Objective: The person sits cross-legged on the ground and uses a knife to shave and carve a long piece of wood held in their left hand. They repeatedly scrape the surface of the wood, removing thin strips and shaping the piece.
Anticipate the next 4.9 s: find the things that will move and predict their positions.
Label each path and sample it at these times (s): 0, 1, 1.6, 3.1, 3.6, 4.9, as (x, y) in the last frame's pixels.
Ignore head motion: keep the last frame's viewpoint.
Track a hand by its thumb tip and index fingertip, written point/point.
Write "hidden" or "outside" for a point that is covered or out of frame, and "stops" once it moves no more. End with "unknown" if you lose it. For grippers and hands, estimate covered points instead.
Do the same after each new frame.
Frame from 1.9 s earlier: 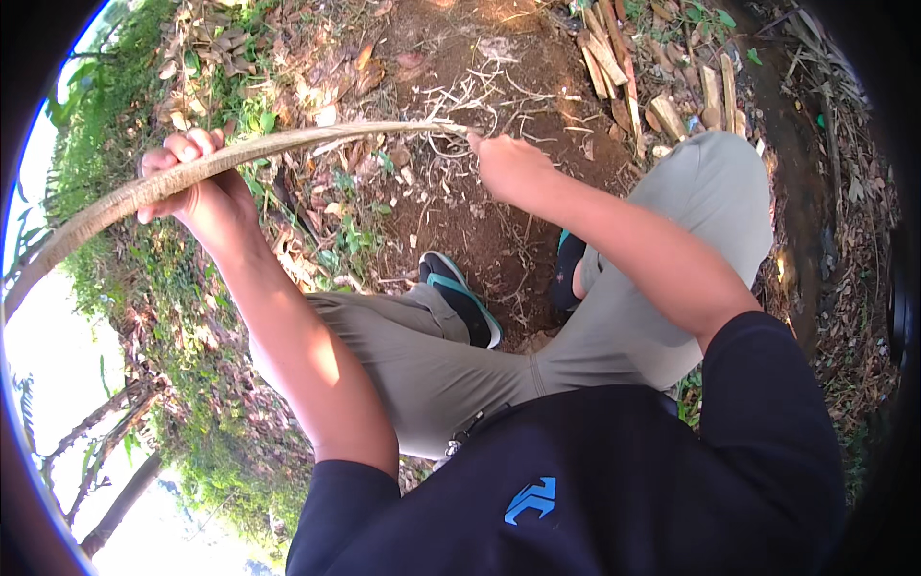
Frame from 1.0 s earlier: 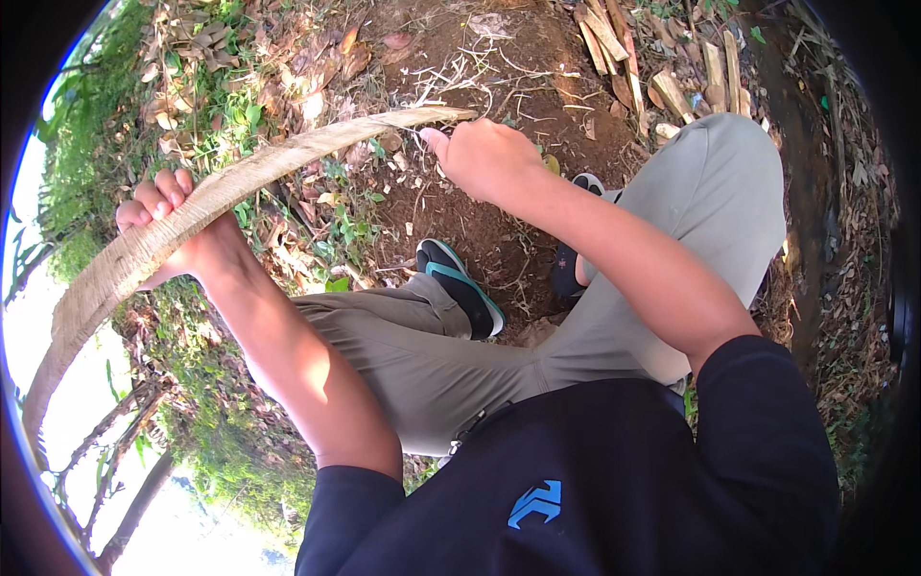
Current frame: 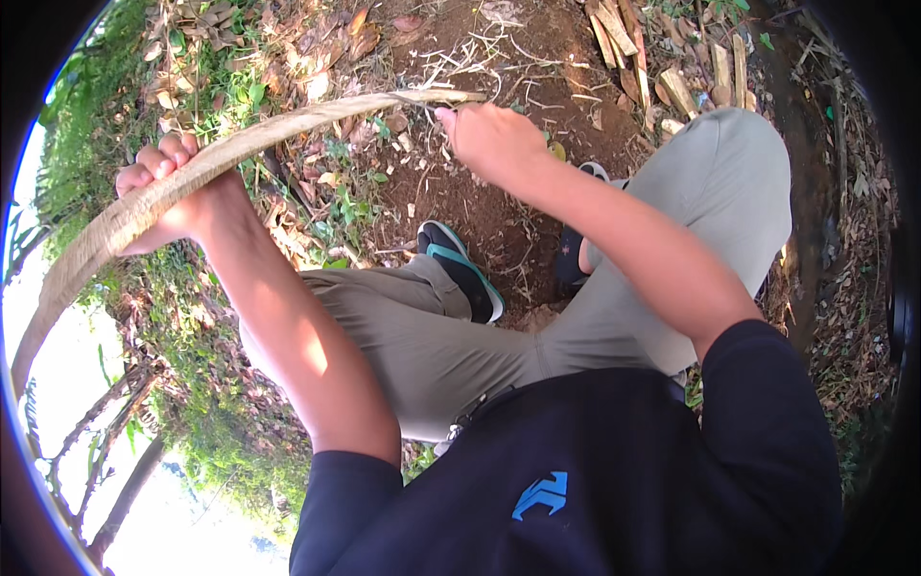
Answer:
long tapered wooden plank: (213, 161) (212, 164) (212, 165) (214, 136) (205, 141) (202, 167)
curved knife with wooden handle: (433, 109) (429, 108) (395, 119) (386, 105) (395, 105) (411, 116)
left hand: (108, 258)/(149, 188) (109, 251)/(149, 190) (109, 244)/(148, 190) (97, 247)/(140, 168) (97, 247)/(144, 155) (107, 254)/(145, 177)
right hand: (442, 115)/(472, 150) (430, 118)/(456, 142) (411, 128)/(435, 144) (401, 116)/(434, 149) (414, 114)/(446, 140) (430, 124)/(461, 152)

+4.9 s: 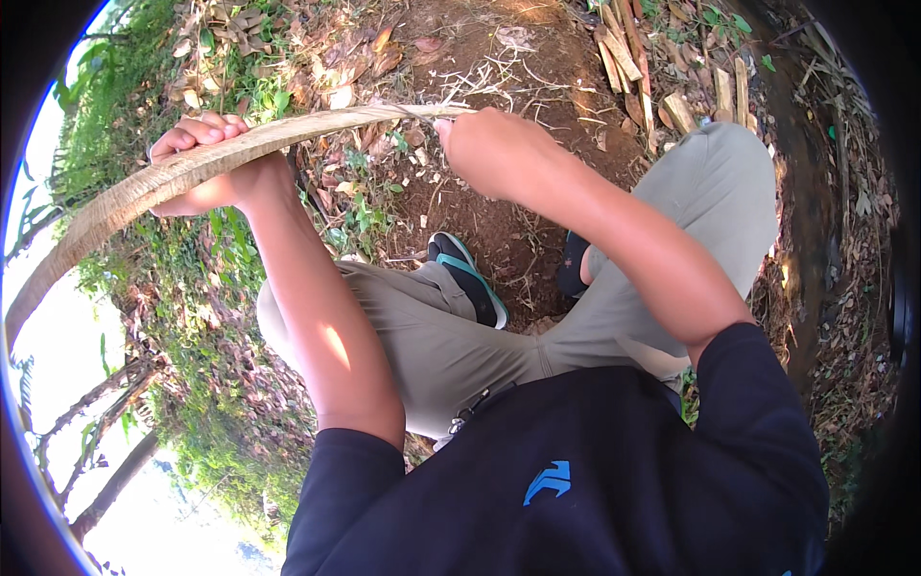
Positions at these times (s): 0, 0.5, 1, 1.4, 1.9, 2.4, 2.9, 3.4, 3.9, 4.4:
curved knife with wooden handle: (430, 124) (404, 136) (432, 139) (422, 130) (417, 131) (444, 118) (446, 121) (448, 124) (454, 118) (458, 131)
right hand: (447, 131)/(473, 159) (416, 140)/(447, 165) (443, 143)/(469, 167) (436, 136)/(461, 162) (429, 138)/(451, 160) (453, 130)/(464, 147) (451, 128)/(475, 149) (456, 128)/(482, 146) (459, 124)/(482, 138) (467, 134)/(483, 149)

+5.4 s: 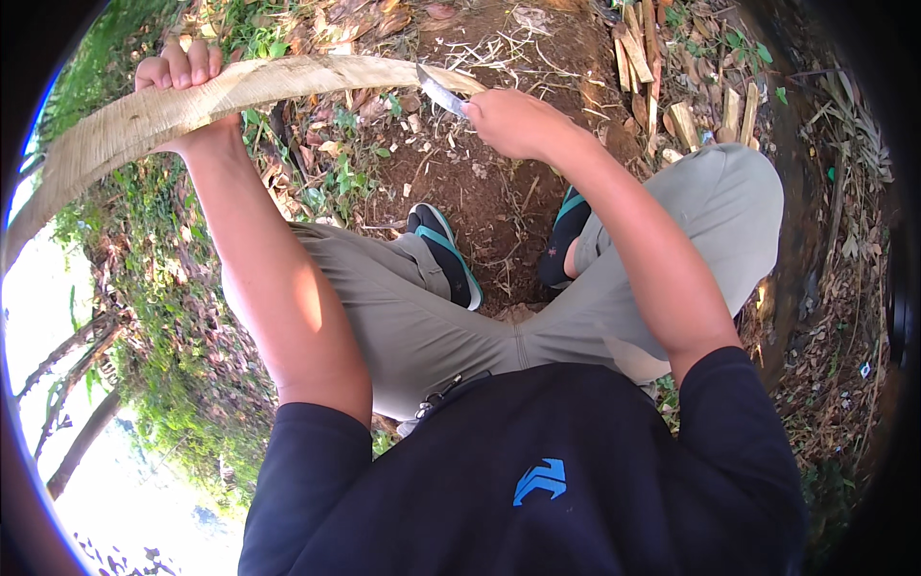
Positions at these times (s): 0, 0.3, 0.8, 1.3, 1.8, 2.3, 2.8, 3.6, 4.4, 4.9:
curved knife with wooden handle: (458, 107) (456, 110) (437, 103) (440, 114) (454, 109) (445, 116) (437, 107) (443, 112) (432, 105) (444, 109)
left hand: (150, 73)/(164, 91) (152, 71)/(162, 94) (146, 78)/(158, 102) (128, 85)/(158, 96) (147, 68)/(161, 91) (148, 69)/(157, 96) (145, 71)/(156, 99) (139, 70)/(160, 90) (136, 85)/(152, 104) (134, 79)/(158, 92)
right hand: (472, 109)/(489, 124) (470, 114)/(486, 128) (444, 109)/(459, 136) (449, 124)/(452, 147) (462, 112)/(478, 132) (454, 120)/(463, 144) (440, 113)/(442, 135) (448, 117)/(457, 142) (435, 113)/(437, 135) (445, 116)/(447, 137)

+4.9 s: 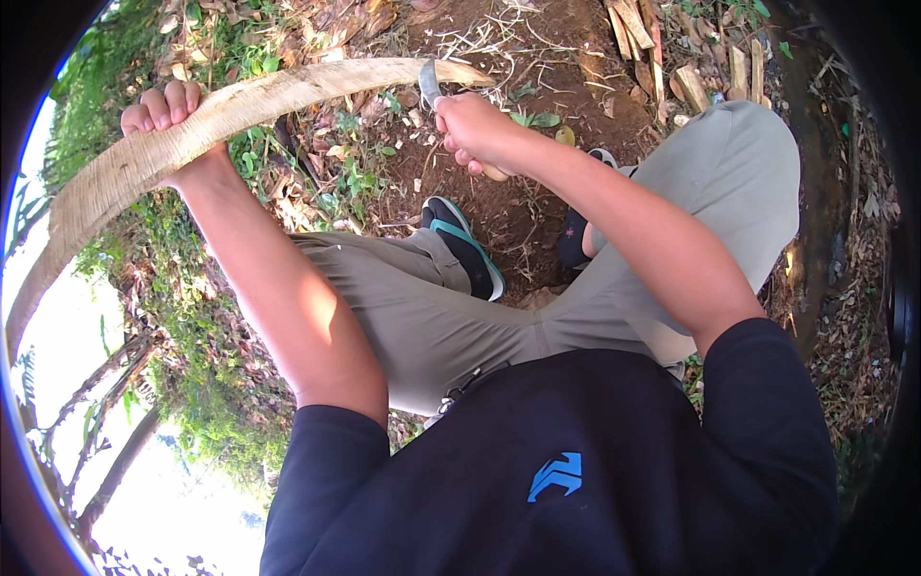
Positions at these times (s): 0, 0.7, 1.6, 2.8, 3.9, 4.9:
curved knife with wooden handle: (435, 101) (426, 108) (423, 107) (393, 100) (426, 105) (435, 101)
left hand: (122, 126)/(147, 133) (127, 121)/(148, 135) (122, 120)/(146, 133) (123, 135)/(150, 141) (110, 150)/(148, 137) (106, 190)/(151, 136)
right hand: (436, 108)/(442, 129) (431, 117)/(436, 137) (431, 119)/(428, 136) (398, 105)/(399, 128) (455, 142)/(452, 117) (463, 137)/(462, 115)

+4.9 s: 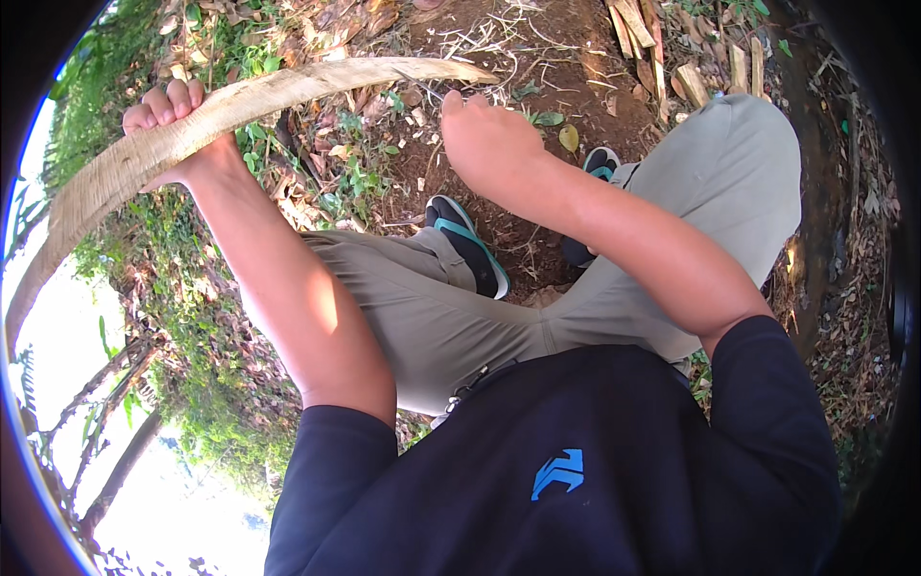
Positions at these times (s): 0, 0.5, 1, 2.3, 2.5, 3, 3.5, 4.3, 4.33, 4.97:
long tapered wooden plank: (219, 112) (220, 112) (216, 115) (218, 125) (214, 123) (211, 126) (212, 120) (221, 96) (221, 96) (300, 57)
curved knife with wooden handle: (440, 99) (437, 90) (450, 88) (446, 88) (450, 83) (440, 88) (454, 77) (455, 85) (459, 82) (501, 44)
left hand: (107, 191)/(153, 135) (115, 200)/(152, 135) (116, 190)/(153, 136) (126, 195)/(166, 140) (125, 192)/(163, 138) (124, 184)/(161, 137) (127, 183)/(160, 129) (128, 180)/(163, 127) (129, 181)/(163, 126) (103, 121)/(130, 60)
right hand: (469, 135)/(468, 113) (462, 125)/(464, 108) (477, 116)/(472, 108) (465, 111)/(469, 103) (470, 101)/(467, 97) (468, 110)/(468, 101) (476, 94)/(479, 91) (474, 101)/(482, 98) (480, 101)/(486, 96) (516, 45)/(508, 25)

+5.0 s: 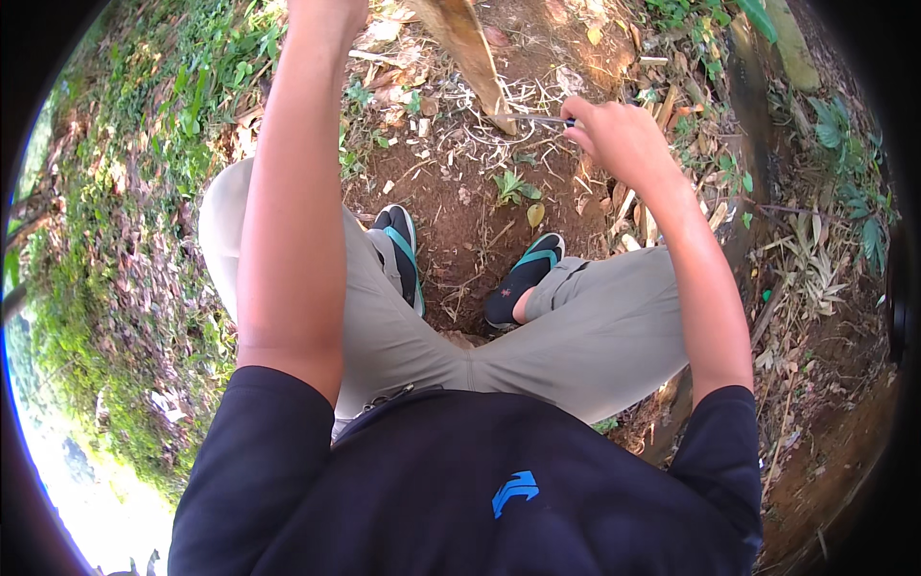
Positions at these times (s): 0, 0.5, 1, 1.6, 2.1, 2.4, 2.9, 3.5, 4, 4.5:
long tapered wooden plank: (449, 20) (462, 41) (463, 44) (464, 47) (458, 56) (465, 64) (469, 64) (492, 60) (463, 47) (484, 55)
curved knife with wooden handle: (561, 122) (565, 106) (556, 100) (550, 108) (544, 100) (541, 94) (536, 94) (518, 122) (551, 111) (524, 115)
right hand: (573, 131)/(577, 113) (572, 112)/(579, 104) (565, 104)/(576, 98) (562, 117)/(567, 109) (571, 100)/(564, 96) (560, 94)/(560, 91) (556, 99)/(552, 97) (537, 130)/(537, 125) (561, 118)/(574, 107) (545, 115)/(544, 112)

